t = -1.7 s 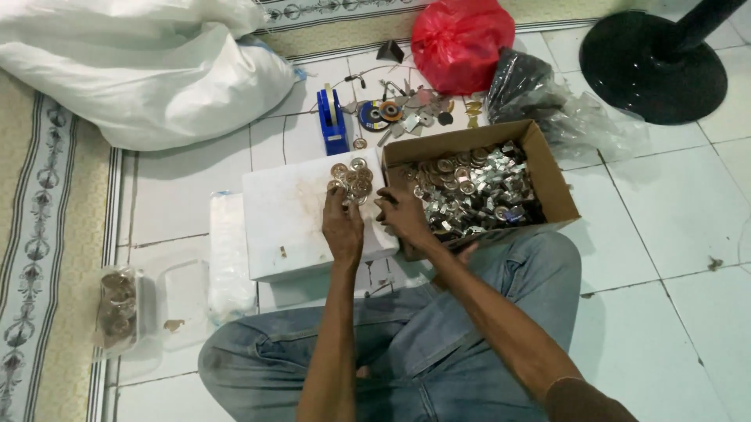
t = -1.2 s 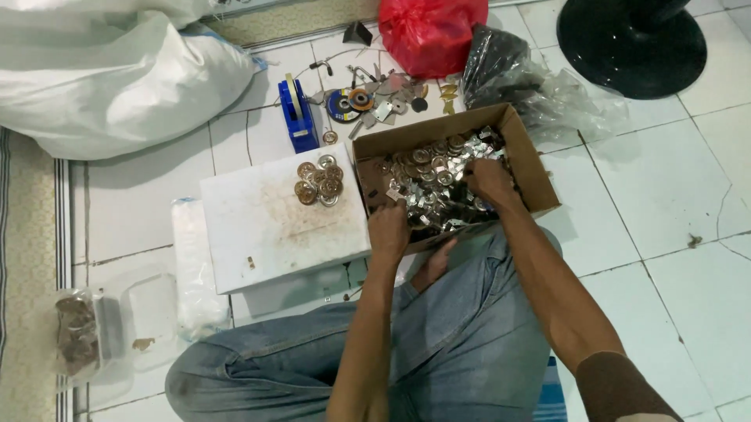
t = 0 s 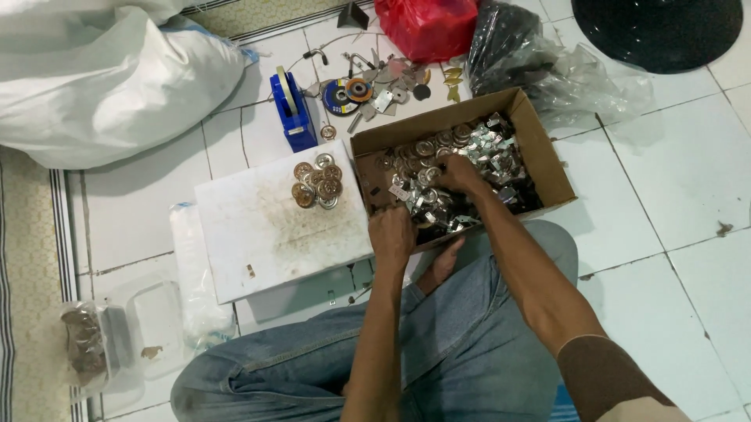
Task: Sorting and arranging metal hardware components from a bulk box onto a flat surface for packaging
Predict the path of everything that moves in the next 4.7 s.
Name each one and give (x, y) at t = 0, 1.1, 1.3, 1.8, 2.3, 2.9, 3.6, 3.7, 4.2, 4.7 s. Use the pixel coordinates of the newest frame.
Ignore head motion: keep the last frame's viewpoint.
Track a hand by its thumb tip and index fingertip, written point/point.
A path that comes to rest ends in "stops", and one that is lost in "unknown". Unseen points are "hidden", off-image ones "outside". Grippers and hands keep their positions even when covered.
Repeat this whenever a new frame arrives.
bunch of round metal discs: hidden (418, 188) (417, 186) (425, 182) (422, 183) (412, 190) (410, 197) (405, 198) (320, 196) (311, 191)
left hand: (402, 221)/(403, 223) (409, 194)/(407, 194) (403, 194)/(405, 192) (408, 197)/(402, 192) (413, 198)/(404, 192) (402, 193)/(403, 189) (412, 194)/(400, 194) (408, 195)/(395, 196) (308, 196)/(302, 191) (297, 204)/(282, 185)
right hand: (433, 186)/(435, 170) (432, 180)/(434, 175) (436, 181)/(437, 172) (439, 168)/(440, 161) (438, 170)/(439, 163) (428, 180)/(427, 170) (426, 191)/(424, 183) (423, 194)/(420, 184) (334, 182)/(339, 177) (389, 190)/(387, 182)

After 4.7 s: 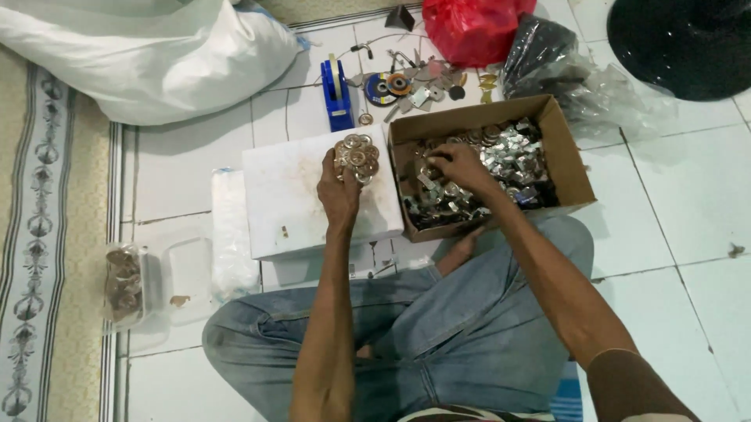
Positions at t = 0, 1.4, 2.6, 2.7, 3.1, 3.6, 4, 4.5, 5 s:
bunch of round metal discs: hidden hidden (454, 168) (453, 169) (448, 170) (429, 182) (362, 171) (337, 184) (359, 170)
left hand: (344, 169)/(331, 152) (433, 198)/(432, 189) (449, 175)/(437, 183) (450, 175)/(436, 181) (449, 173)/(435, 178) (431, 184)/(416, 185) (358, 181)/(346, 176) (339, 203)/(319, 188) (361, 192)/(351, 178)
right hand: (427, 168)/(425, 162) (453, 181)/(456, 167) (466, 163)/(466, 156) (464, 165)/(463, 157) (463, 167)/(459, 156) (444, 178)/(443, 169) (377, 169)/(381, 165) (373, 183)/(380, 164) (376, 181)/(371, 165)

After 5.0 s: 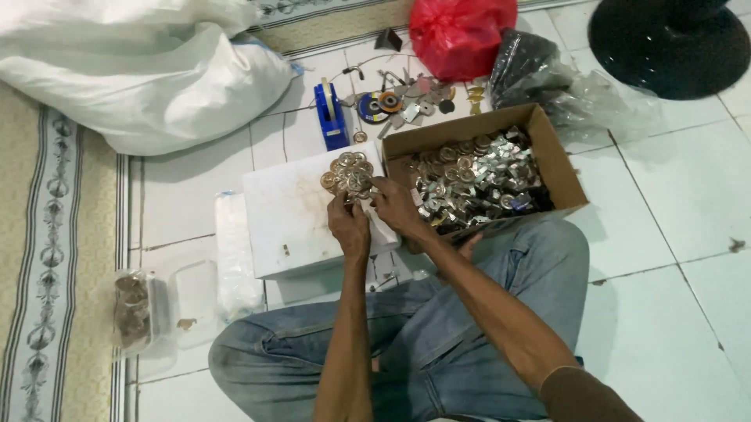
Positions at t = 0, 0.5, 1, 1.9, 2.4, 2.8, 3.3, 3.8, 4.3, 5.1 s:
bunch of round metal discs: hidden hidden hidden hidden (445, 177) (444, 176) (441, 176) hidden hidden (462, 159)
left hand: (359, 206)/(349, 193) (436, 216)/(436, 200) (440, 215)/(433, 205) (439, 211)/(432, 203) (444, 185)/(441, 186) (448, 184)/(439, 186) (444, 187)/(440, 190) (442, 190)/(440, 188) (439, 192)/(436, 189) (438, 193)/(434, 191)
right hand: (373, 195)/(367, 179) (490, 178)/(484, 175) (474, 179)/(474, 171) (462, 173)/(463, 163) (454, 176)/(451, 175) (460, 172)/(455, 159) (451, 192)/(445, 188) (470, 162)/(470, 153) (465, 166)/(467, 159) (464, 159)/(465, 156)

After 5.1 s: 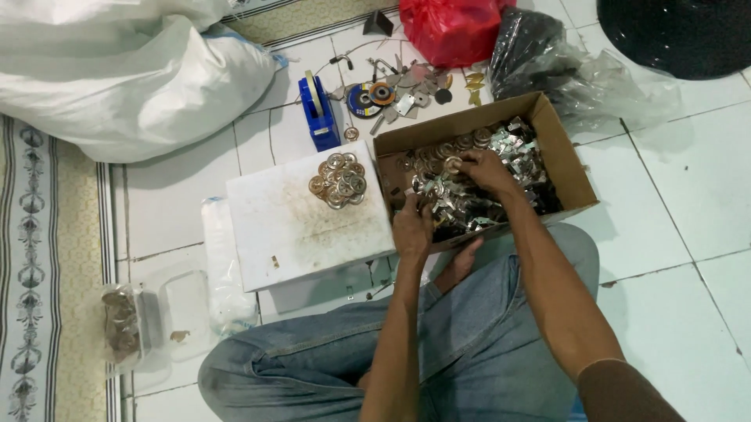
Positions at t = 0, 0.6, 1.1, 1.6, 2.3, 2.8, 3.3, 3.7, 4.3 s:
bunch of round metal discs: (453, 165) (381, 228) (331, 190) (327, 198) hidden hidden hidden hidden hidden
left hand: (426, 208)/(422, 205) (376, 230)/(374, 232) (314, 190)/(310, 190) (313, 218)/(303, 204) (416, 225)/(418, 209) (416, 225)/(417, 217) (416, 218)/(413, 209) (423, 212)/(417, 203) (422, 200)/(415, 204)
right hand: (456, 166)/(457, 162) (398, 223)/(397, 217) (337, 185)/(346, 179) (346, 214)/(343, 195) (469, 201)/(463, 195) (443, 192)/(443, 181) (436, 198)/(433, 186) (435, 197)/(434, 194) (441, 188)/(442, 186)

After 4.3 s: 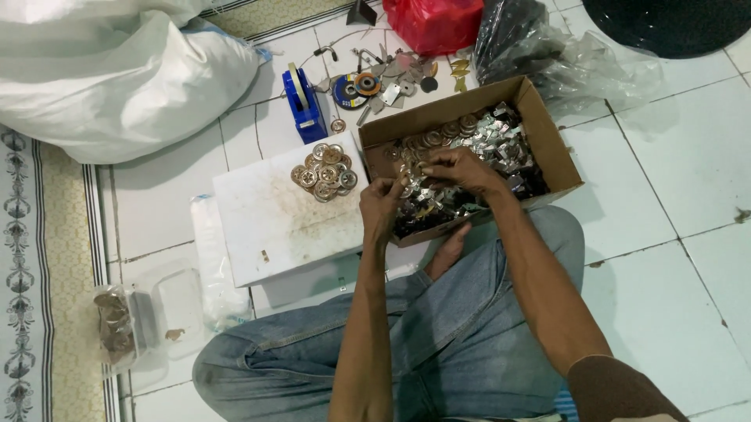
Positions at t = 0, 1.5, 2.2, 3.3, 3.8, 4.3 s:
bunch of round metal discs: (412, 173) (342, 208) (331, 181) hidden hidden hidden
left hand: (408, 181)/(402, 185) (334, 209)/(326, 211) (365, 179)/(360, 172) (413, 205)/(407, 194) (410, 195)/(405, 192) (411, 194)/(408, 190)
right hand: (426, 168)/(427, 166) (349, 202)/(357, 190) (423, 178)/(414, 167) (477, 127)/(482, 120) (469, 126)/(467, 115) (465, 121)/(463, 111)

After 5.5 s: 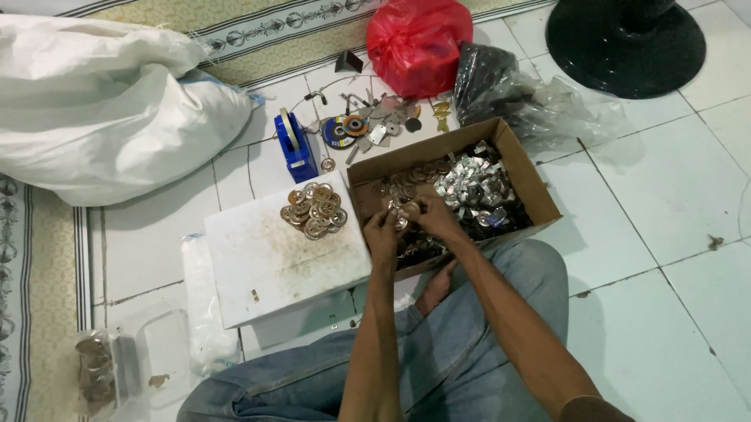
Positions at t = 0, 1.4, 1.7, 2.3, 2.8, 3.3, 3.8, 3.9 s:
bunch of round metal discs: (399, 216) (397, 209) (401, 201) (410, 194) (404, 194) (402, 203) stops
right hand: (404, 215)/(408, 208) (422, 186)/(420, 179) (412, 189)/(409, 178) (417, 183)/(421, 177) (421, 183)/(421, 178) (422, 183)/(421, 177) (414, 190)/(416, 189) (412, 191)/(417, 190)

